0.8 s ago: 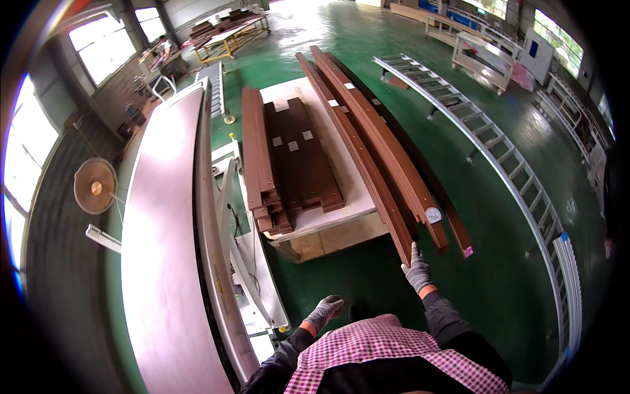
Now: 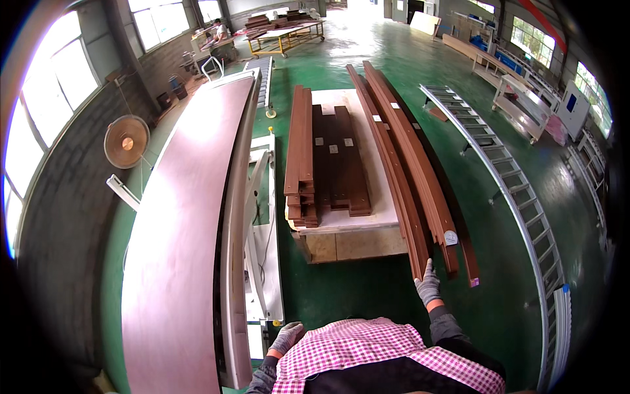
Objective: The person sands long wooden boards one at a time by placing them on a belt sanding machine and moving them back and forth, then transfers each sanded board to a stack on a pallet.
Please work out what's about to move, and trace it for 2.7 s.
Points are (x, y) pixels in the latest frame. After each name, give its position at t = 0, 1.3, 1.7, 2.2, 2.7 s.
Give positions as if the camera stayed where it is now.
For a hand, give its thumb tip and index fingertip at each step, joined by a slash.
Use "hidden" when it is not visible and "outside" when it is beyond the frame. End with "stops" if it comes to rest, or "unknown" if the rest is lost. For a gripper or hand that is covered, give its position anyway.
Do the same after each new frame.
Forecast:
long narrow brown wooden board: (392, 163) (338, 193) (338, 193) hidden hidden
left hand: (299, 324)/(300, 322) outside outside (171, 389)/(157, 389) (168, 390)/(145, 385)
right hand: (416, 280)/(432, 257) (335, 296)/(333, 282) (333, 299)/(334, 292) (307, 295)/(308, 288) (251, 318)/(246, 311)

